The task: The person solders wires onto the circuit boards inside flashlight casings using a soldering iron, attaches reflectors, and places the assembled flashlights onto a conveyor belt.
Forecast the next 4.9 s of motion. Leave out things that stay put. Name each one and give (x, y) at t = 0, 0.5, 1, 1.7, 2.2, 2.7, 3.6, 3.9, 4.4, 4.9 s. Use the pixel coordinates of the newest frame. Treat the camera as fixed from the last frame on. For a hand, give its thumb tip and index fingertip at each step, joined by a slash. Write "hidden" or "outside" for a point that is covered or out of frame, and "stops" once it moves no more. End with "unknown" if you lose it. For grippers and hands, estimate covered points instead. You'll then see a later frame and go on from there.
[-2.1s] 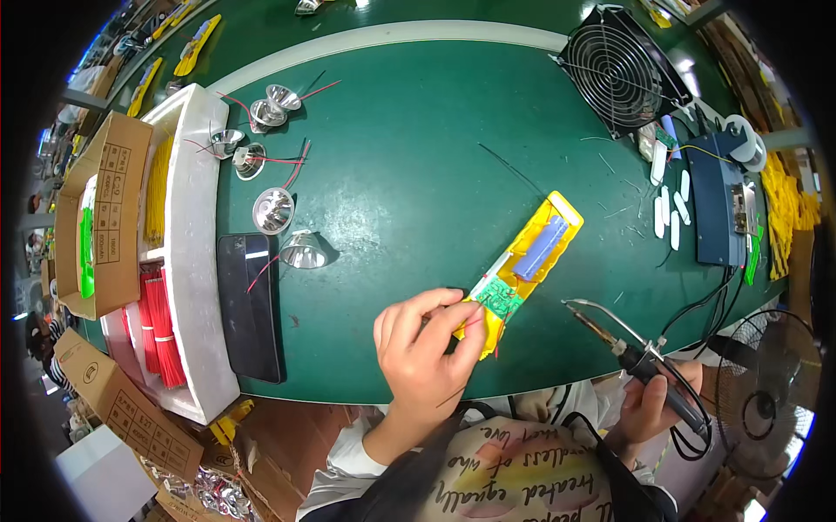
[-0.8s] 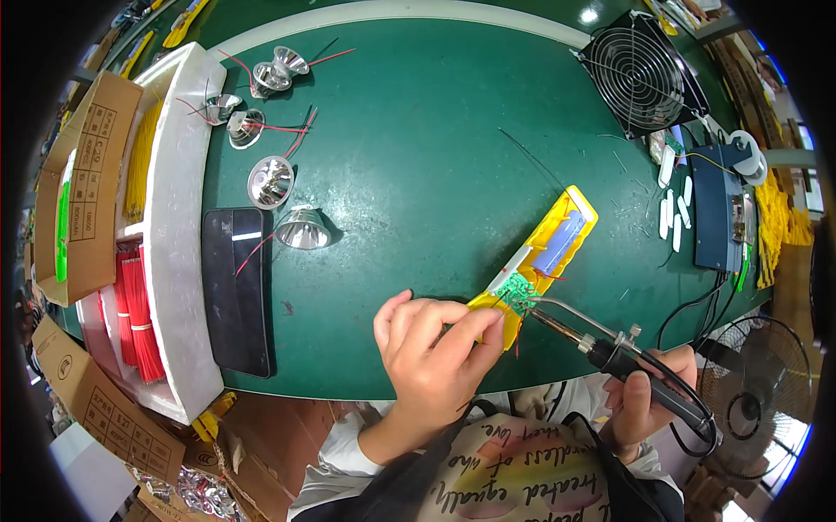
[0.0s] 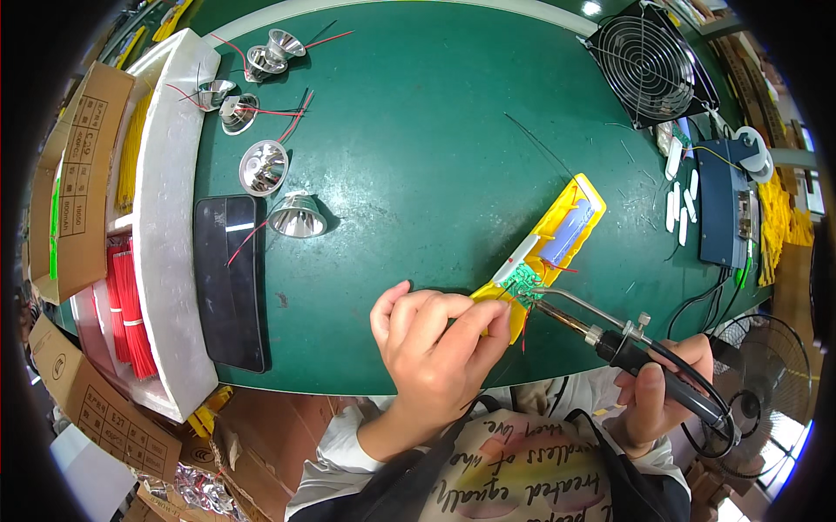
soldering iron: (627, 354) (630, 354) (645, 360) (612, 348) (613, 344) (613, 344) (639, 359) (638, 358) (666, 331) (691, 306)
yellow flashlight casing: (542, 256) (542, 256) (542, 256) (542, 256) (542, 256) (542, 256) (542, 256) (542, 254) (554, 204) outside
right hand: (648, 367)/(663, 357) (642, 372)/(665, 359) (669, 378)/(680, 361) (627, 365)/(641, 356) (634, 355)/(646, 351) (634, 358)/(648, 353) (663, 371)/(665, 367) (659, 367)/(659, 365) (682, 337)/(681, 340) (700, 310)/(695, 320)

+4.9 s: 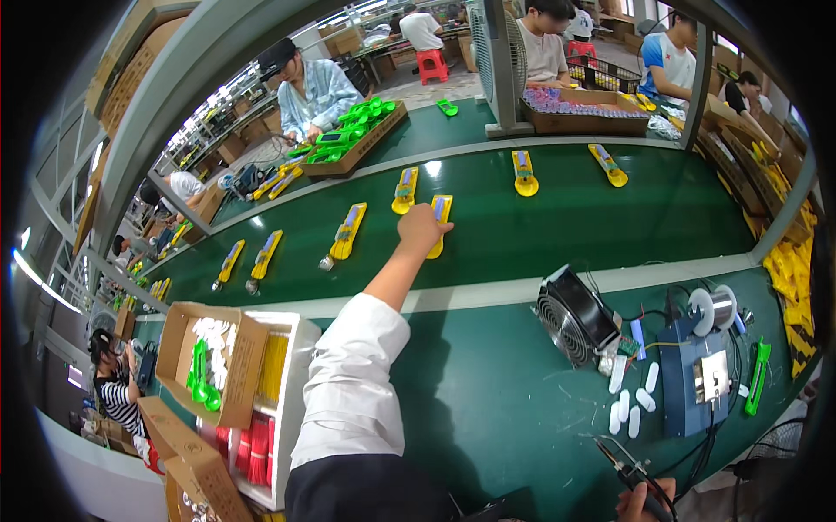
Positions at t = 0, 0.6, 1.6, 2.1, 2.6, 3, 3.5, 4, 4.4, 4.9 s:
soldering iron: (635, 479) (635, 463) (652, 472) (648, 483) (639, 486) (631, 492) (598, 505) outside outside (520, 518)
yellow flashlight casing: (438, 224) (413, 226) stops
yellow flashlight casing: (405, 189) (400, 184) (461, 426) (474, 472) stops
silver reflector with wires: (362, 438) (362, 438) (362, 438) (362, 438) (362, 438) (391, 476) (406, 483) (415, 491) (422, 492) (429, 492)
left hand: (451, 226)/(428, 221) (409, 199)/(396, 195) (434, 469)/(429, 460) (340, 453)/(325, 445) (340, 447)/(336, 446) (401, 478)/(396, 474) (423, 471)/(421, 471) (443, 491)/(440, 488) stops
right hand: (641, 481)/(644, 488) (641, 464)/(642, 472) (666, 474)/(658, 480) (661, 483)/(653, 491) (652, 488)/(645, 495) (636, 493)/(636, 497) (603, 508)/(614, 511) outside outside outside/(550, 521)

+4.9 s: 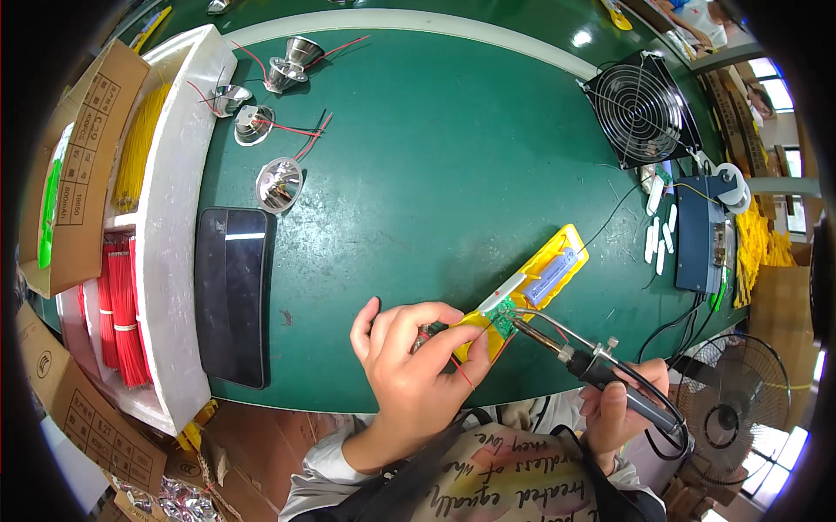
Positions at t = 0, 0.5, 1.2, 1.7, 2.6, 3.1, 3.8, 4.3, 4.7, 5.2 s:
soldering iron: (593, 368) (593, 370) (594, 371) (593, 370) (607, 391) (634, 375) (645, 382) (612, 389) (590, 382) (590, 380)
silver reflector with wires: (428, 338) hidden hidden hidden hidden (438, 353) (417, 375) (441, 377) hidden hidden
left hand: (466, 339)/(468, 337) (469, 336)/(471, 337) (469, 338)/(469, 336) (467, 338)/(470, 334) (467, 336)/(467, 335) (465, 323)/(461, 323) (455, 355)/(456, 345) (469, 346)/(475, 335) (469, 343)/(473, 343) (474, 341)/(476, 341)
right hand: (614, 385)/(626, 371) (614, 389)/(627, 374) (613, 390)/(628, 375) (618, 386)/(628, 370) (631, 416)/(636, 397) (644, 384)/(651, 387) (658, 392)/(660, 391) (630, 410)/(642, 398) (604, 403)/(624, 388) (616, 393)/(629, 386)

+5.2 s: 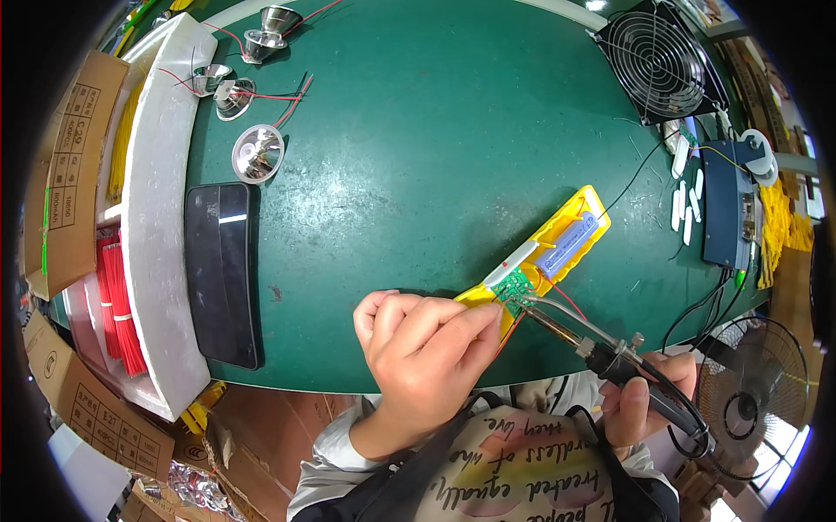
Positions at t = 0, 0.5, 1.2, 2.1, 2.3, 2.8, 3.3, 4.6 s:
soldering iron: (611, 363) (612, 366) (608, 368) (642, 382) (643, 387) (652, 380) (668, 336) (694, 295)
yellow flashlight casing: (538, 262) (538, 262) (538, 262) (538, 262) (538, 262) (538, 262) (548, 263) outside
silver reflector with wires: hidden hidden hidden hidden hidden (457, 357) hidden outside
right hand: (640, 380)/(654, 371) (638, 387)/(654, 371) (629, 391)/(651, 375) (669, 405)/(673, 387) (665, 408)/(668, 391) (667, 395)/(667, 389) (680, 347)/(676, 350) (702, 308)/(697, 317)

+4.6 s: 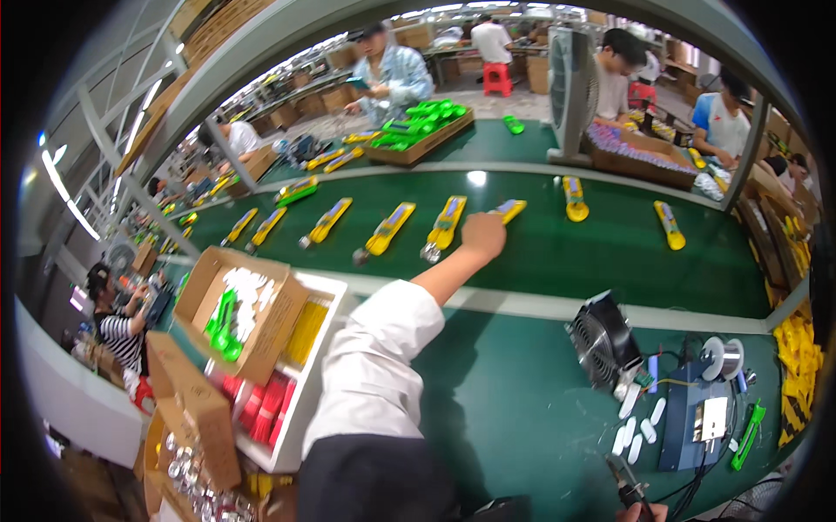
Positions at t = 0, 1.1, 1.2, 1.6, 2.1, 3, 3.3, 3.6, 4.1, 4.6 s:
soldering iron: (630, 493) outside outside outside outside outside outside stops
yellow flashlight casing: (503, 214) (487, 469) stops
silver reflector with wires: hidden (356, 326) (356, 326) (373, 336) (397, 476) hidden hidden hidden hidden hidden
left hand: (497, 227)/(491, 229) (364, 337)/(360, 333) (365, 334)/(361, 331) (357, 319)/(361, 317) (418, 464)/(416, 462) (457, 481)/(455, 474) stops
right hand: (633, 501)/(635, 508) outside outside outside outside outside outside stops

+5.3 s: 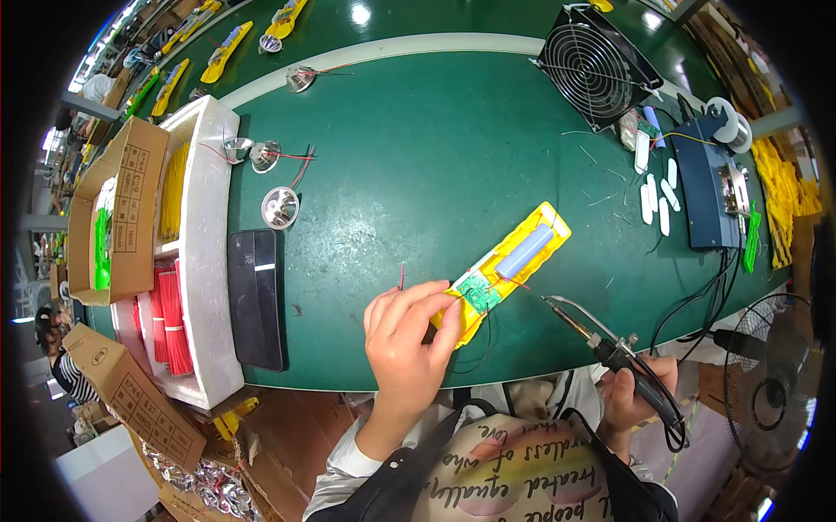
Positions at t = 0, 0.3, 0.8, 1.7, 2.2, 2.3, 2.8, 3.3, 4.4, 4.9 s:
soldering iron: (614, 355) (615, 355) (623, 350) (583, 355) (583, 352) (583, 351) (583, 352) (589, 359) (631, 356) (654, 325)
yellow flashlight casing: (502, 271) (502, 271) (502, 271) (502, 271) (502, 271) (502, 271) (502, 271) (502, 271) (502, 271) (364, 47)
silver reflector with wires: (430, 334) (414, 341) (408, 345) (442, 354) hidden hidden hidden hidden (408, 342) (336, 118)
left hand: (449, 307)/(445, 302) (436, 319)/(429, 315) (404, 302)/(389, 297) (457, 327)/(454, 325) (460, 331)/(457, 329) (461, 330)/(459, 329) (459, 332)/(459, 332) (454, 326)/(454, 326) (454, 308)/(421, 264) (363, 67)/(334, 60)
right hand: (623, 373)/(640, 366) (623, 372)/(638, 366) (636, 365)/(643, 361) (592, 376)/(618, 355) unknown

